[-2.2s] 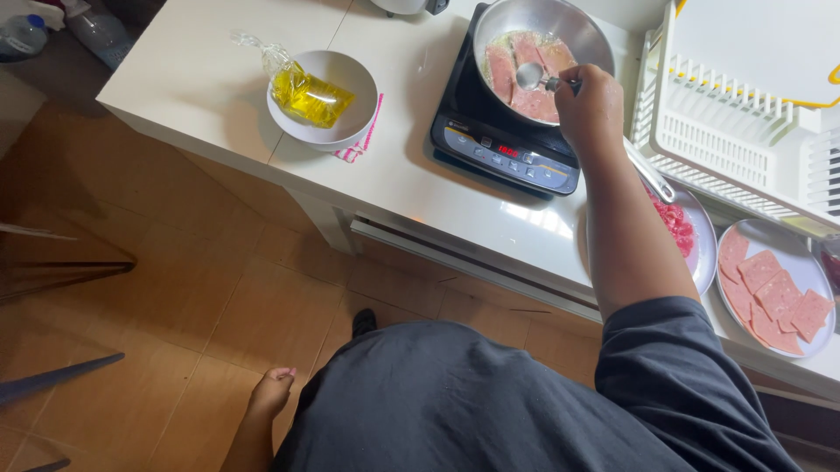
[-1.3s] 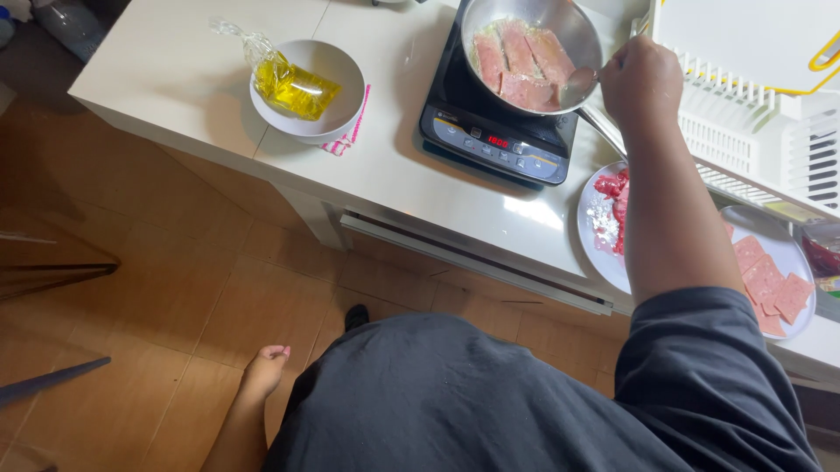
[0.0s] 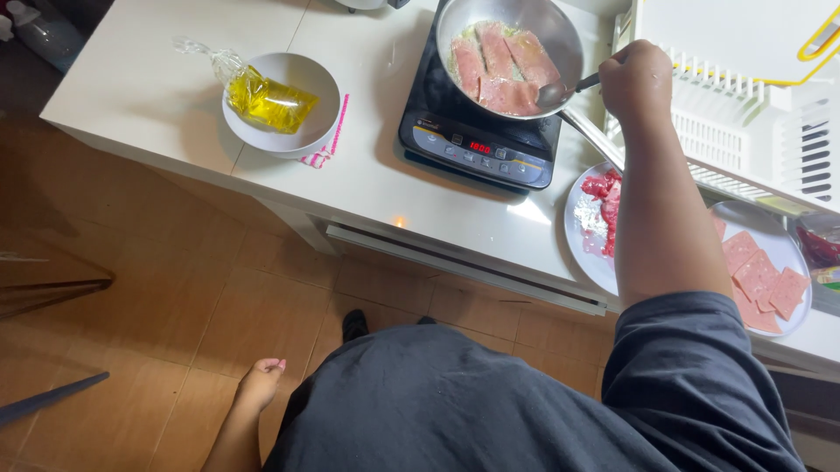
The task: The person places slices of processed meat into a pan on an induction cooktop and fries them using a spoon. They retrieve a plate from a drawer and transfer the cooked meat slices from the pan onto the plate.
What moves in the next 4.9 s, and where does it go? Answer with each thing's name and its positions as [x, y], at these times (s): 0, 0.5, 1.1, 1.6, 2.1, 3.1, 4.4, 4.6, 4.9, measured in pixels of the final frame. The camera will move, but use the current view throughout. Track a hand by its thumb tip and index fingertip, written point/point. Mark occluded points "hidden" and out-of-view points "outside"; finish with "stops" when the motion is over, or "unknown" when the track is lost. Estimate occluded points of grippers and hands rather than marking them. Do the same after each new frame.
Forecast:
metal spoon with green handle: [577, 87] [568, 100] [557, 116] [558, 116] [554, 113] [544, 120] [560, 99] [555, 91] [552, 112]
pink processed meat slice: [508, 96] [503, 94] [505, 96] [502, 90] [503, 96] [500, 95] [507, 103] [515, 106] [514, 115]
left hand: [285, 360]/[276, 361] [288, 358]/[278, 358] [299, 348]/[290, 347] [301, 393]/[299, 391] [303, 422]/[297, 419] [337, 329]/[328, 322] [309, 359]/[298, 355] [310, 366]/[299, 363] [312, 364]/[303, 362]
right hand: [612, 64]/[613, 66] [621, 86]/[621, 92] [605, 112]/[599, 113] [606, 122]/[598, 121] [591, 108]/[592, 112] [586, 132]/[582, 130] [592, 121]/[578, 112] [582, 113]/[574, 101] [581, 127]/[577, 119]

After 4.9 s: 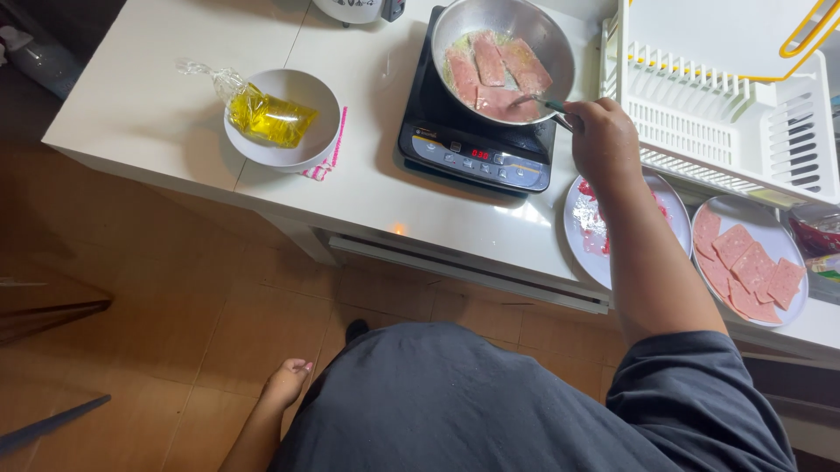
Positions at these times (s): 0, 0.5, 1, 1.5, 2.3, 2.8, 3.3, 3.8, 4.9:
metal spoon with green handle: [542, 101] [547, 100] [545, 87] [530, 79] [537, 74] [556, 69] [535, 80] [533, 82] [560, 68]
pink processed meat slice: [525, 66] [525, 66] [525, 66] [525, 66] [522, 64] [539, 57] [525, 62] [523, 65] [546, 49]
right hand: [571, 115]/[566, 108] [577, 112]/[572, 104] [581, 97]/[578, 93] [568, 98]/[544, 89] [568, 107]/[551, 87] [599, 87]/[573, 75] [554, 104]/[554, 105] [553, 106]/[551, 106] [596, 93]/[573, 83]

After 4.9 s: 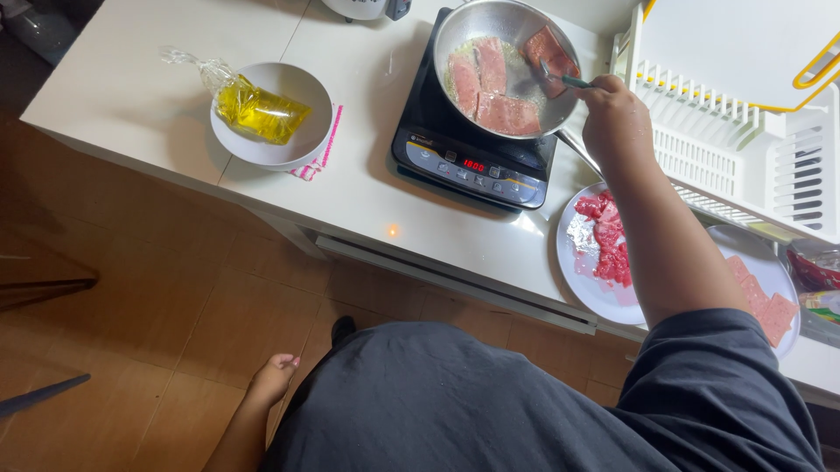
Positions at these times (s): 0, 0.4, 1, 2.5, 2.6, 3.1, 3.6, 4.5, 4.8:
metal spoon with green handle: [563, 80] [561, 78] [568, 76] [558, 63] [557, 64] [559, 69] [664, 84] [738, 225] [675, 195]
pink processed meat slice: [550, 60] [543, 64] [537, 57] [528, 71] [521, 74] [525, 75] [531, 91] stops
left hand: [299, 359]/[291, 357] [318, 339]/[311, 335] [305, 351]/[298, 349] [301, 362]/[292, 362] [300, 364]/[292, 363] [304, 364]/[295, 364] [450, 304]/[456, 296] [581, 195]/[580, 207] [511, 200]/[511, 211]
right hand: [597, 106]/[575, 95] [593, 106]/[573, 92] [595, 93]/[589, 83] [583, 81]/[580, 70] [583, 83]/[578, 72] [595, 84]/[589, 72] [708, 119]/[691, 113] [731, 268]/[720, 258] [679, 233]/[665, 224]

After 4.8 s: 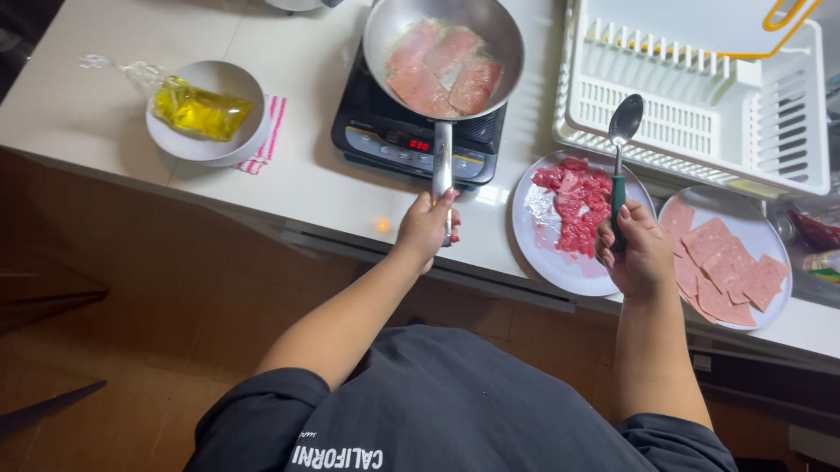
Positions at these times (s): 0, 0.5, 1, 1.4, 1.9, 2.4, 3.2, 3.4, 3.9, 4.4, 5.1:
metal spoon with green handle: [618, 170] [507, 106] [446, 98] [447, 70] [455, 65] [466, 51] [480, 73] [474, 59] [476, 71] [414, 68] [417, 38]
stainless steel frying pan: [444, 55] [424, 55] [418, 58] [414, 62] [411, 64] [407, 65] [403, 66] [402, 67] [400, 69] [388, 71] [377, 72]
pink processed meat slice: [475, 84] [475, 84] [441, 103] stops
pink processed meat slice: [453, 50] [453, 50] [453, 50] [441, 56] [438, 50] [446, 42] [448, 60] [444, 64] [440, 78] [426, 77] [426, 77]
pink processed meat slice: [415, 45] [415, 45] [415, 45] [415, 45] [415, 45] [415, 45] [415, 45] [415, 45] [415, 45] [394, 57] [380, 37]
left hand: [451, 191]/[457, 201] [371, 182]/[380, 192] [369, 193]/[383, 182] [365, 199]/[379, 184] [363, 201]/[377, 185] [364, 203]/[376, 187] [361, 202]/[372, 186] [362, 202]/[373, 187] [364, 201]/[379, 189] [361, 204]/[374, 189] [357, 202]/[370, 188]
right hand: [625, 210]/[612, 201] [524, 139]/[528, 119] [462, 117]/[457, 105] [461, 84]/[465, 81] [478, 75]/[478, 81] [482, 69]/[473, 61] [507, 89]/[506, 90] [487, 64]/[489, 69] [493, 78]/[479, 66] [443, 88]/[434, 76] [416, 32]/[433, 32]

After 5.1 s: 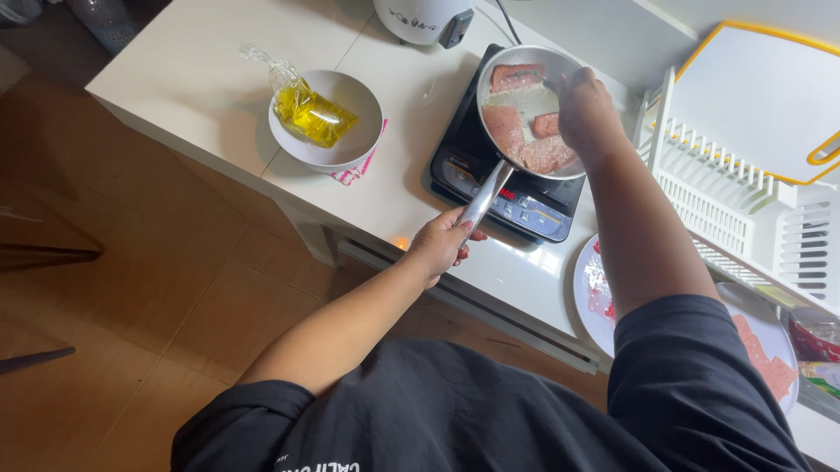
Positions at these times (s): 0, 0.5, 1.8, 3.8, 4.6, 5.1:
metal spoon with green handle: [556, 87] [636, 77] [608, 184] hidden [660, 143] [629, 132]
stainless steel frying pan: [539, 111] [545, 111] [546, 102] [582, 102] [582, 102] [591, 92]
left hand: [470, 222]/[478, 211] [469, 223]/[477, 210] [469, 216]/[487, 202] outside [473, 253]/[474, 240] [491, 240]/[501, 237]
right hand: [562, 81]/[571, 85] [657, 96]/[665, 91] [583, 210]/[590, 206] outside/[764, 433] [674, 178]/[682, 156] [651, 162]/[657, 148]

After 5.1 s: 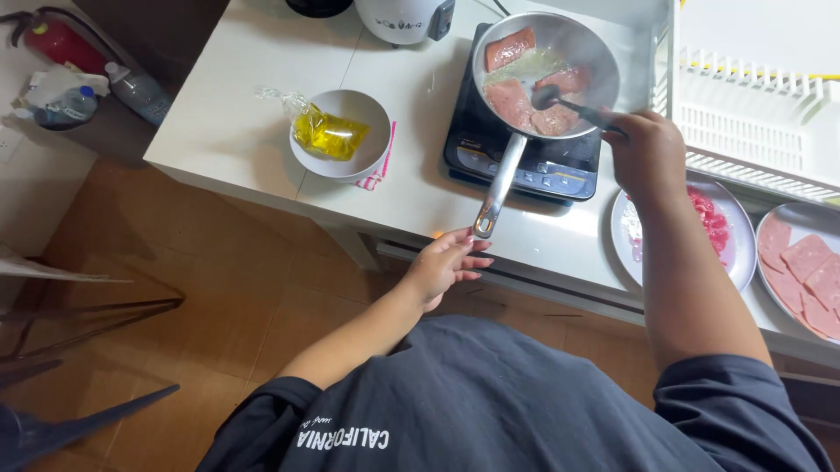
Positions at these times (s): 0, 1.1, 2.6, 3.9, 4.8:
metal spoon with green handle: [577, 109] [518, 98] [559, 96] [547, 91] [593, 84]
pink processed meat slice: [509, 102] [499, 84] [542, 62] [507, 80] [505, 93]
left hand: [467, 239]/[480, 234] [473, 221]/[490, 225] [472, 221]/[492, 215] stops
right hand: [606, 133]/[608, 118] [551, 100]/[522, 96] [587, 108]/[577, 99] [569, 96]/[563, 98] [621, 103]/[609, 101]

